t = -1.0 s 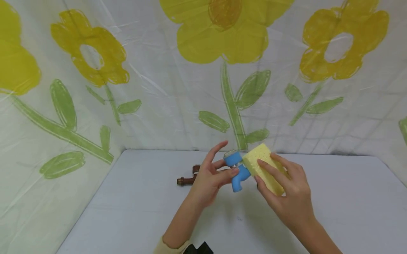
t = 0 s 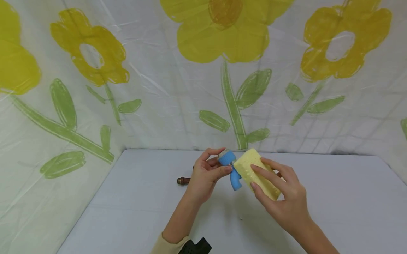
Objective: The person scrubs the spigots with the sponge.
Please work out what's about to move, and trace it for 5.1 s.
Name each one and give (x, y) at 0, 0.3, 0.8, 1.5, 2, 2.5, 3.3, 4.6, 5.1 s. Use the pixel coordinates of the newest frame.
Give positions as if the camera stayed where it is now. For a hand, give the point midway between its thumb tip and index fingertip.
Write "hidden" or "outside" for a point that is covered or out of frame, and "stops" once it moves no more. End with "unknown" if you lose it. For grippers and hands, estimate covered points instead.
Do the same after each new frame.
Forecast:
blue spigot: (233, 171) (235, 169) (234, 170) (236, 170) (237, 169) (233, 165) (231, 175) (246, 175) (251, 175)
yellow sponge: (257, 174) (261, 170) (258, 173) (259, 173) (261, 172) (260, 175) (259, 176) (270, 168) (274, 169)
left hand: (227, 158) (226, 159) (226, 156) (228, 158) (228, 157) (230, 158) (228, 162) (230, 168) (239, 166)
right hand: (251, 175) (255, 173) (252, 176) (253, 177) (255, 176) (252, 180) (249, 184) (268, 166) (278, 161)

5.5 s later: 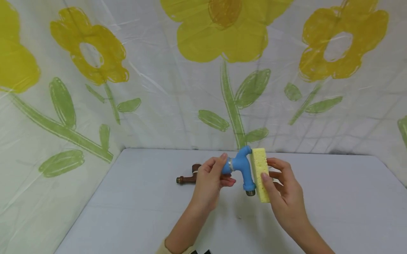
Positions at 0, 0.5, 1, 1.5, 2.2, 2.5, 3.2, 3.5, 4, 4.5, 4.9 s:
blue spigot: (242, 164) (240, 164) (237, 165) (239, 164) (223, 154) (232, 157) (222, 152) (221, 152) (223, 152) (241, 162) (246, 168)
yellow sponge: (261, 174) (257, 177) (259, 178) (261, 177) (255, 181) (257, 178) (254, 181) (251, 182) (254, 179) (261, 175) (268, 172)
left hand: (227, 160) (223, 160) (221, 159) (222, 160) (207, 155) (214, 158) (208, 157) (205, 154) (209, 153) (224, 159) (228, 162)
right hand: (261, 166) (256, 170) (256, 174) (258, 170) (250, 180) (255, 174) (253, 180) (250, 182) (252, 178) (266, 169) (271, 167)

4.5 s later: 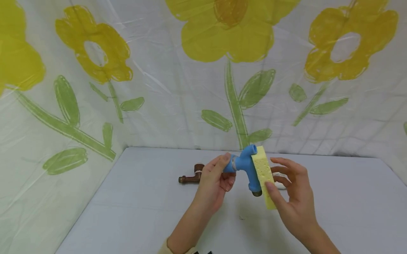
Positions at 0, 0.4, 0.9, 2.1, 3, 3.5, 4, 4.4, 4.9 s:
blue spigot: (245, 163) (250, 169) (242, 169) (246, 172) (251, 175) (250, 171) (255, 178) (256, 179) (252, 169)
yellow sponge: (265, 176) (273, 174) (273, 173) (268, 176) (272, 174) (272, 173) (271, 174) (276, 172) (274, 175)
left hand: (228, 159) (231, 163) (232, 162) (244, 164) (247, 173) (250, 170) (249, 178) (251, 180) (247, 177)
right hand: (270, 170) (275, 168) (270, 172) (263, 175) (268, 170) (270, 168) (272, 166) (278, 164) (282, 168)

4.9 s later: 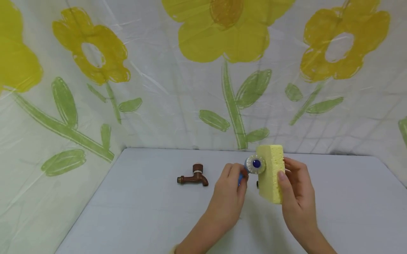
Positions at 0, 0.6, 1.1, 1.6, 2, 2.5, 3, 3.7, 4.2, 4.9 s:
blue spigot: (249, 168) (242, 160) (250, 189) (248, 193) (247, 195) (251, 188) (244, 184) (244, 188) (240, 182) (238, 172)
yellow sponge: (271, 174) (272, 173) (278, 185) (278, 188) (276, 189) (274, 177) (273, 171) (268, 175) (263, 173) (263, 173)
left hand: (244, 176) (235, 164) (243, 188) (237, 193) (236, 194) (235, 188) (229, 183) (234, 186) (234, 181) (233, 180)
right hand: (278, 166) (276, 165) (279, 177) (282, 183) (280, 184) (275, 172) (270, 181) (260, 184) (258, 181) (261, 183)

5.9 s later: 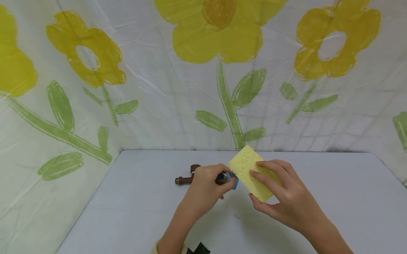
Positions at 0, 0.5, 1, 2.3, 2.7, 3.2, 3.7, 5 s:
blue spigot: (233, 180) (238, 179) (238, 173) (242, 177) (242, 176) (243, 177) (244, 178) (241, 176)
yellow sponge: (254, 173) (255, 169) (259, 168) (265, 169) (263, 170) (262, 170) (265, 168) (263, 173)
left hand: (232, 180) (236, 184) (233, 186) (237, 188) (237, 187) (234, 180) (237, 181) (235, 175)
right hand: (250, 184) (252, 179) (253, 176) (254, 173) (255, 174) (257, 167) (258, 167) (256, 178)

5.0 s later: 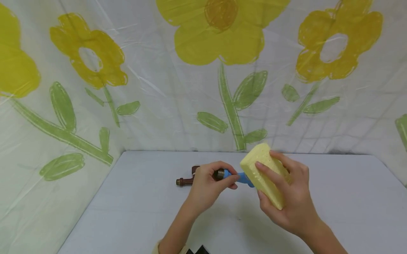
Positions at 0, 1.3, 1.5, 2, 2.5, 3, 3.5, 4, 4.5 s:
blue spigot: (242, 178) (233, 174) (235, 178) (235, 181) (234, 182) stops
yellow sponge: (265, 174) (281, 166) (280, 165) (275, 167) (265, 169) (254, 172) (245, 169) (235, 165) (223, 166)
left hand: (236, 177) (224, 170) (225, 174) (228, 180) (227, 182) (218, 173) (199, 171) (191, 181) (192, 183)
right hand: (258, 179) (276, 161) (275, 161) (269, 164) (258, 167) (248, 171) (239, 168) (229, 165) (218, 166)

